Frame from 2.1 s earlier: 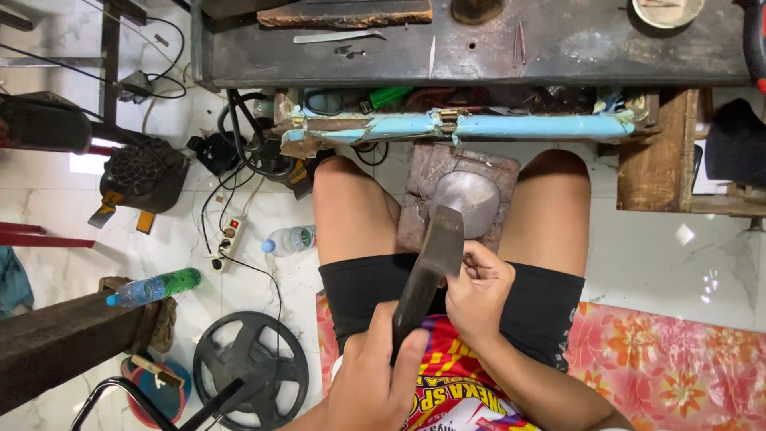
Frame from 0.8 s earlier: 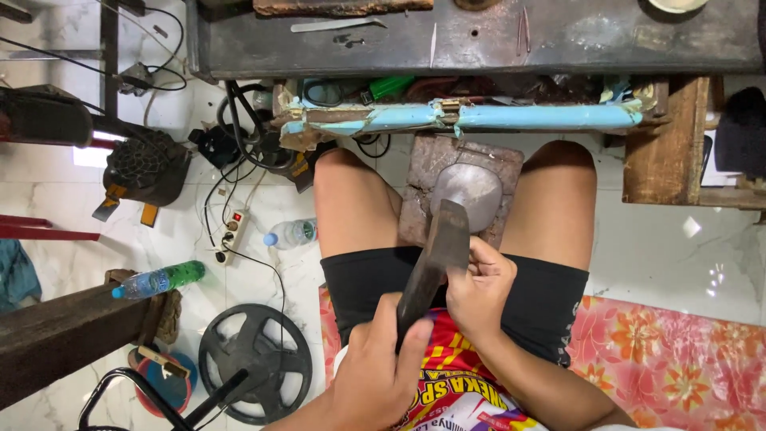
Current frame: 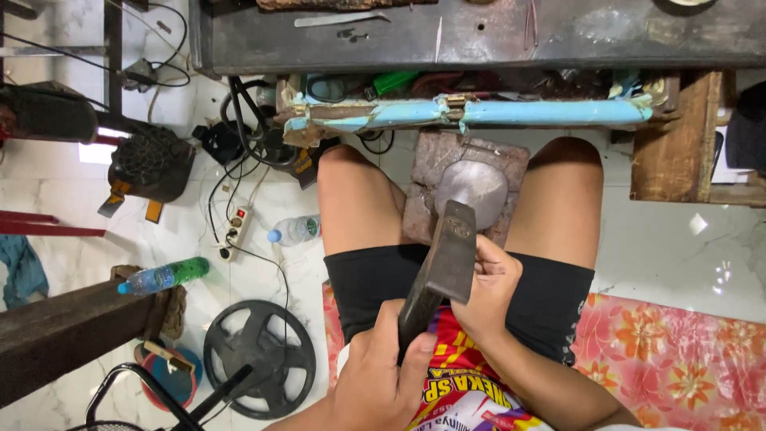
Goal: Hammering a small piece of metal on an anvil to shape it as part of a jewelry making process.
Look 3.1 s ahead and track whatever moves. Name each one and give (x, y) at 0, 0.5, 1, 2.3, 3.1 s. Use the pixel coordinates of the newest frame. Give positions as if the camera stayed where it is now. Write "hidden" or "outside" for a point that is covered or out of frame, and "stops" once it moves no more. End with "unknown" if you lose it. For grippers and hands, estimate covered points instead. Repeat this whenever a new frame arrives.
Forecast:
dark-handled steel hammer: (437, 277) (435, 267) (435, 258) stops

